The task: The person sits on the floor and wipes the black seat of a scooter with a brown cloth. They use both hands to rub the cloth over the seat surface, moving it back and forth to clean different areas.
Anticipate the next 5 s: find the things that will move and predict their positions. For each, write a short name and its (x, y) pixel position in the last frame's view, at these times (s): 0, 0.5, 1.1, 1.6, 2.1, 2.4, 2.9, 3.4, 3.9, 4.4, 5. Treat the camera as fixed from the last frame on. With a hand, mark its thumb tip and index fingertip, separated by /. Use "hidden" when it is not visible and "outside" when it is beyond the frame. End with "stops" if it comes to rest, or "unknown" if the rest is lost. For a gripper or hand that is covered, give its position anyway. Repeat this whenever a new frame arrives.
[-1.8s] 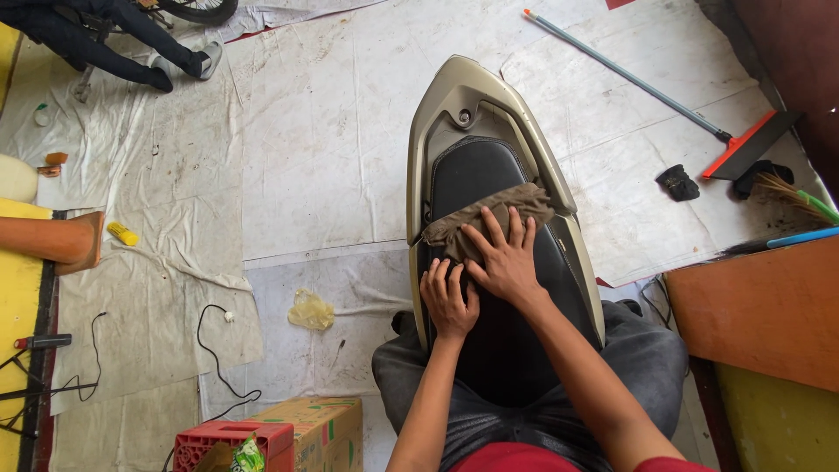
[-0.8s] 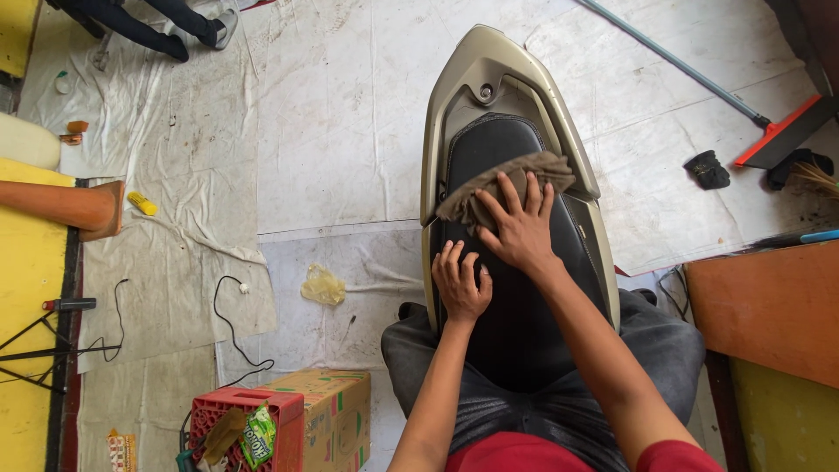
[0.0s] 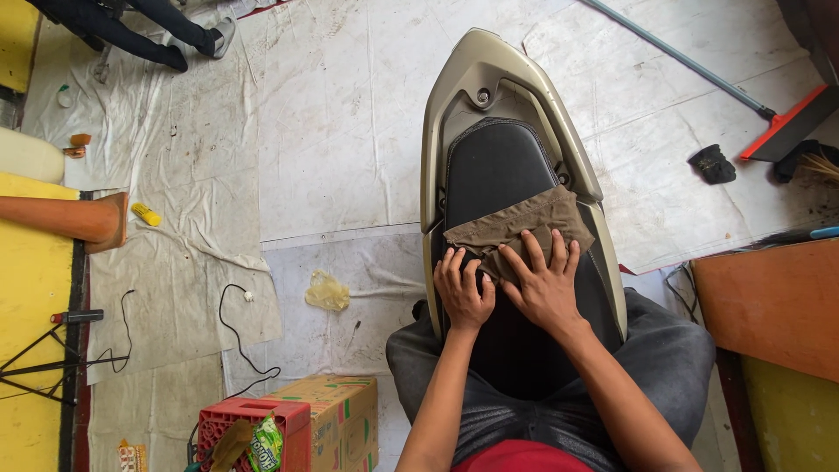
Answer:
brown cloth: (519, 229) (503, 195) (505, 186) (510, 213) (500, 175) (508, 185) (507, 206) (511, 221) (497, 191) (513, 231) (503, 178)
right hand: (504, 281)/(505, 248) (486, 240)/(491, 202) (479, 226)/(483, 191) (496, 275)/(497, 241) (470, 217)/(472, 180) (483, 247)/(486, 210) (483, 245)/(486, 210) (494, 281)/(496, 247) (472, 231)/(473, 199) (496, 289)/(501, 258) (474, 220)/(472, 190)

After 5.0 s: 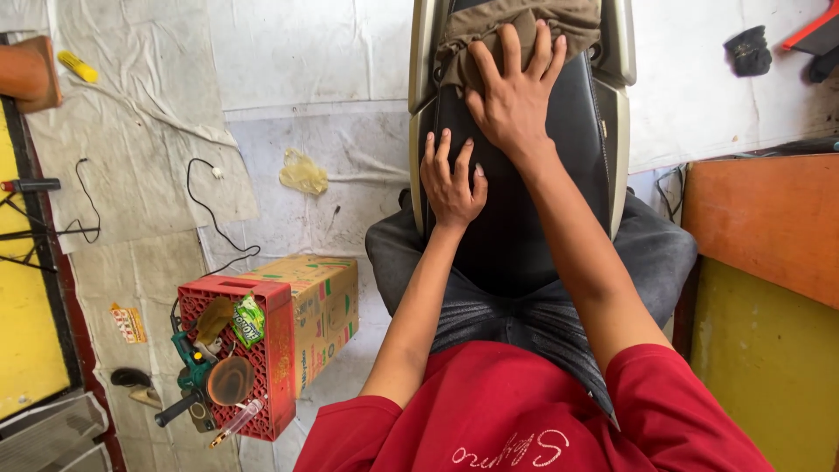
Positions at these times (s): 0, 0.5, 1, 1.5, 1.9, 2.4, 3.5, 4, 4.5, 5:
brown cloth: (518, 31) (526, 105) (506, 7) (514, 73) (485, 4) (504, 63) (481, 17) (509, 69) (493, 28) (516, 91)
right hand: (474, 90)/(477, 48) (495, 164)/(502, 132) (459, 68)/(461, 21) (492, 141)/(508, 102) (478, 47)/(490, 4) (504, 135)/(517, 98) (472, 65)/(494, 10) (497, 140)/(510, 97) (472, 75)/(490, 37) (507, 148)/(516, 125)

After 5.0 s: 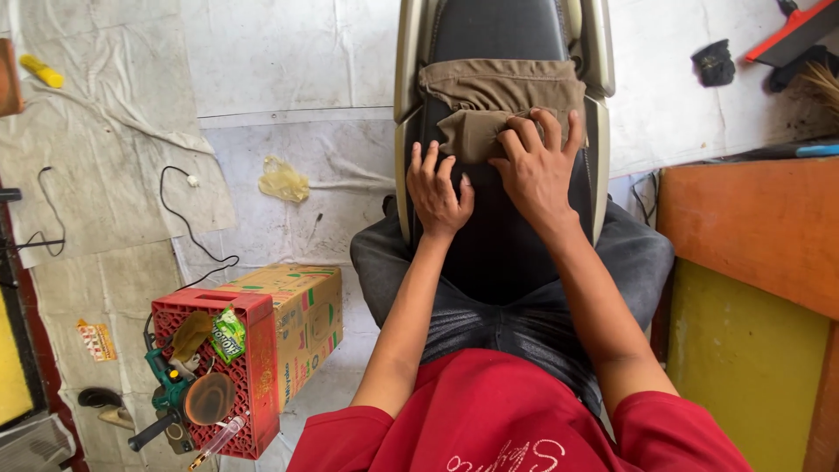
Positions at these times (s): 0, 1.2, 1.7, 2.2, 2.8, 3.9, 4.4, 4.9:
brown cloth: (502, 102) (484, 74) (487, 18) (473, 121) (492, 36) (481, 80) (452, 49) (476, 105)
left hand: (464, 172)/(451, 155) (463, 168)/(461, 145) (505, 84)/(493, 30) (485, 184)/(481, 150) (516, 103)/(500, 60) (493, 145)/(488, 111) (474, 100)/(462, 56) (486, 166)/(480, 132)
right hand: (495, 158)/(504, 135) (479, 121)/(473, 88) (501, 173)/(508, 141) (491, 196)/(501, 169) (510, 187)/(519, 158) (498, 206)/(500, 178) (488, 210)/(488, 183) (497, 208)/(498, 180)

